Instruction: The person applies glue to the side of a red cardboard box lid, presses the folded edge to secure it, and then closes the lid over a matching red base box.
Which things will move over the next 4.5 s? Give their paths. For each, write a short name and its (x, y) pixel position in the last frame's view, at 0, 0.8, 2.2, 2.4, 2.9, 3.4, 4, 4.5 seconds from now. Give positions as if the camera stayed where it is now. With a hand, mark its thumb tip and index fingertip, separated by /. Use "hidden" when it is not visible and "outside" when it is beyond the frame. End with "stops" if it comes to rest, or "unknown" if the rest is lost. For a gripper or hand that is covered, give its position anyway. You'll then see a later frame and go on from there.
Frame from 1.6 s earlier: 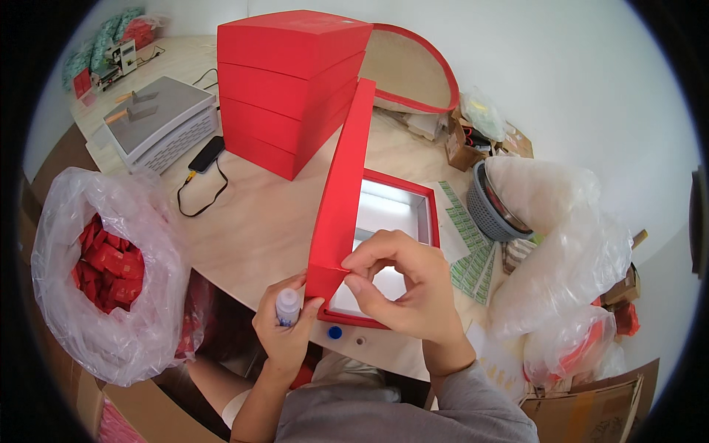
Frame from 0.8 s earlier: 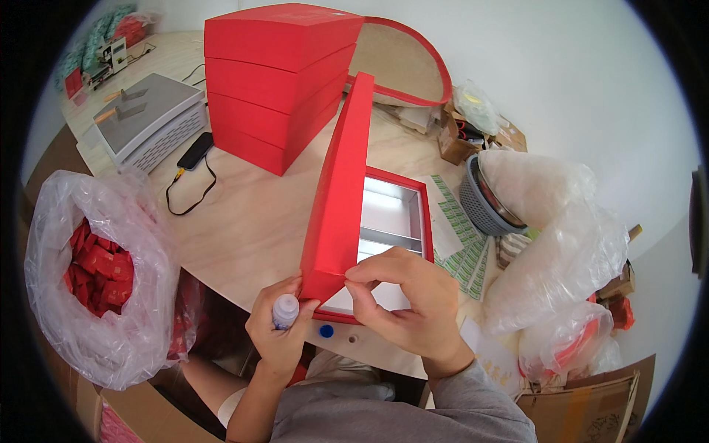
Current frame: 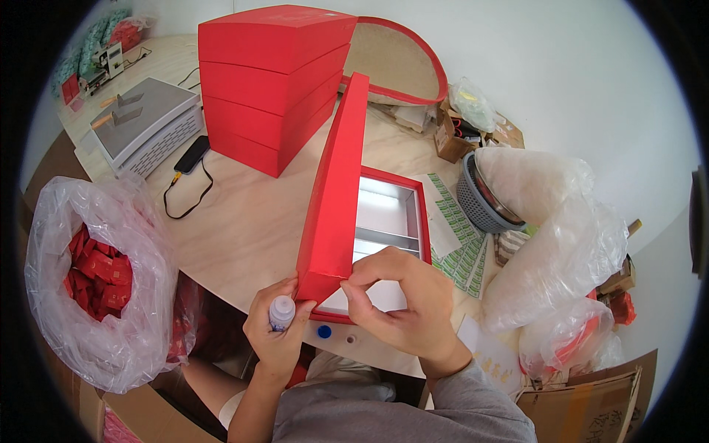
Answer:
right hand: (348, 286)/(355, 274) (345, 283)/(350, 268) (345, 281)/(356, 269) (345, 286)/(359, 270) (339, 285)/(363, 271) (341, 284)/(364, 272) (344, 287)/(371, 274) (348, 288)/(371, 274)

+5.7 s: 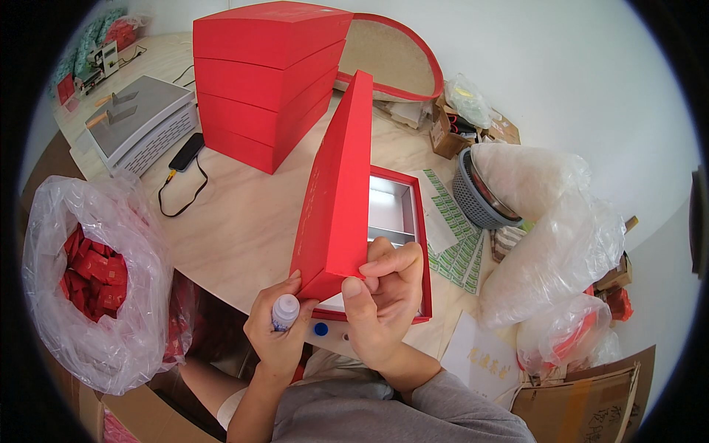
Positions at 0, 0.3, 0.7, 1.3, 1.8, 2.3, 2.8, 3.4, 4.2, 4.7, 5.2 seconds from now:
red gift box hinged lid: (336, 194) (337, 194) (339, 194) (335, 194) (335, 195) (334, 193) (300, 196) (286, 204) stops
small white glue bottle: (286, 312) (286, 312) (287, 312) (285, 312) (285, 311) (277, 306) (254, 298) (245, 337) (309, 364) (302, 372) (308, 370)
small translucent bottle plug: (346, 337) (346, 337) (346, 337) (346, 337) (346, 337) (346, 337) (346, 337) (337, 347) (328, 359) (317, 369) hidden
right hand: (340, 283)/(372, 272) (356, 284)/(377, 272) (357, 276)/(378, 272) (351, 282)/(373, 273) (359, 271)/(378, 272) (379, 263)/(370, 264) (353, 329)/(360, 332) (344, 335)/(349, 323) (328, 365)/(322, 351) (321, 371)/(310, 362) (317, 366)/(322, 359)

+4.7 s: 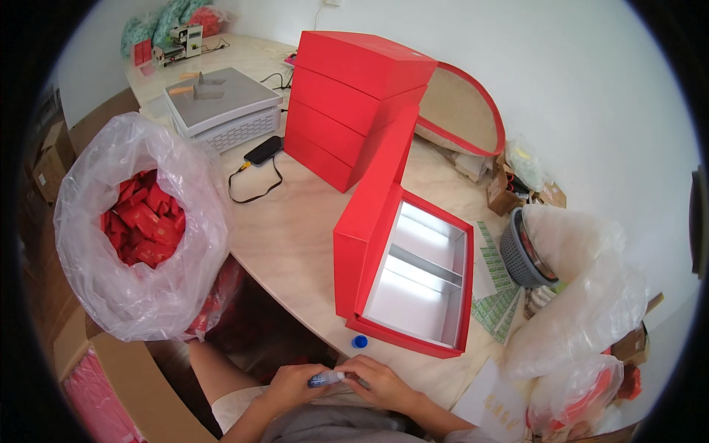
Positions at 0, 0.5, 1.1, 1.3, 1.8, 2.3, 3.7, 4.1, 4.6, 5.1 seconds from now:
small white glue bottle: (325, 379) (331, 379) (328, 382) (328, 379) (329, 389) (308, 358) (323, 378) (325, 362) (324, 375) (357, 370)
blue bottle cap: (360, 341) (360, 341) (360, 341) (360, 341) (360, 341) (359, 342) (342, 374) (356, 371) (374, 368) (393, 363)
small translucent bottle plug: (347, 375) hidden hidden hidden hidden (316, 341) hidden hidden hidden hidden
left hand: (333, 387)/(331, 376) (340, 388)/(329, 380) (335, 390)/(325, 381) (335, 388)/(325, 380) (335, 398)/(334, 387) (324, 361)/(311, 348) (330, 390)/(330, 385) (327, 369)/(325, 355) (337, 386)/(334, 375) (374, 383)/(368, 369)
right hand: (347, 380)/(340, 369) (343, 376)/(350, 370) (337, 377)/(347, 373) (337, 375)/(349, 374) (335, 376)/(350, 380) (358, 349)/(372, 340) (330, 374)/(342, 368) (334, 343)/(344, 348) (339, 363)/(347, 364) (379, 354)/(392, 352)

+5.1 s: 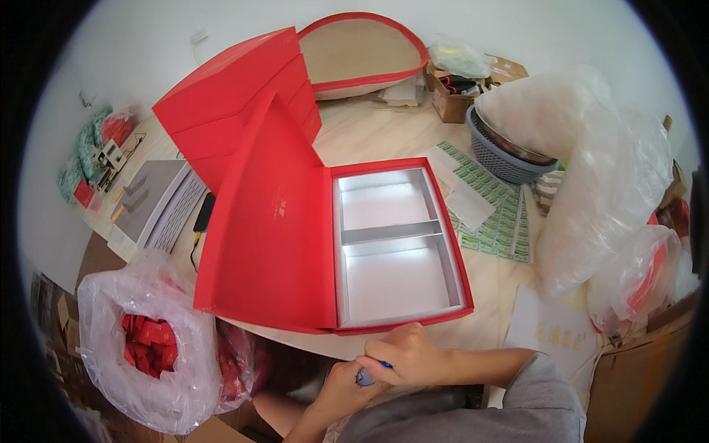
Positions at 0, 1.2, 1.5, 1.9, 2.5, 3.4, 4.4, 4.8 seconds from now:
red gift box hinged lid: (269, 227) (269, 227) (269, 227) (269, 227) (269, 227) (248, 234) stops
small white glue bottle: (366, 375) (454, 81) (459, 93) (453, 91) hidden hidden hidden hidden
blue bottle cap: (384, 364) (455, 64) (448, 90) (441, 92) stops
left hand: (387, 382)/(377, 370) (317, 356)/(310, 353) (314, 355)/(308, 350) (319, 355)/(313, 348) (228, 309)/(221, 283) (236, 301)/(216, 283) (231, 304)/(215, 284) (230, 302)/(216, 284)
right hand: (360, 365)/(375, 356) (452, 66)/(461, 67) (453, 89)/(459, 89) (459, 76)/(464, 81) (332, 260)/(325, 241) (256, 308)/(258, 297) stops

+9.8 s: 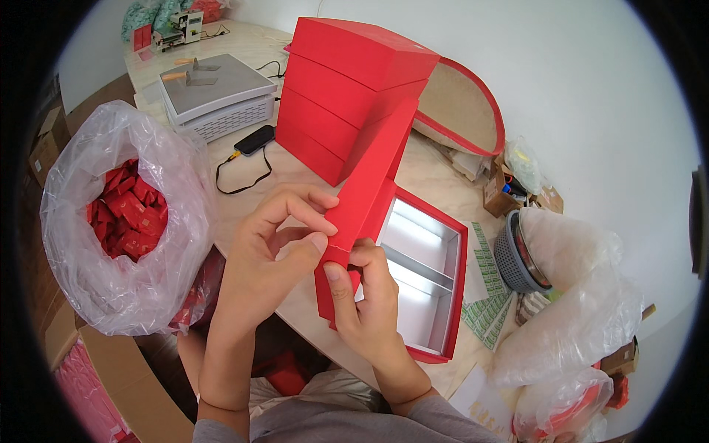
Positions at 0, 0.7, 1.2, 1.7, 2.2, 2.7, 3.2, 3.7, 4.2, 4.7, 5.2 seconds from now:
left hand: (321, 240)/(322, 233) (322, 238)/(316, 214) (324, 244)/(337, 202) (318, 247)/(331, 199) (323, 258)/(326, 203) (318, 238)/(308, 206) (319, 250)/(319, 226) (322, 250)/(320, 228) (324, 248)/(320, 228) (321, 248)/(317, 228) (312, 242)/(317, 227)

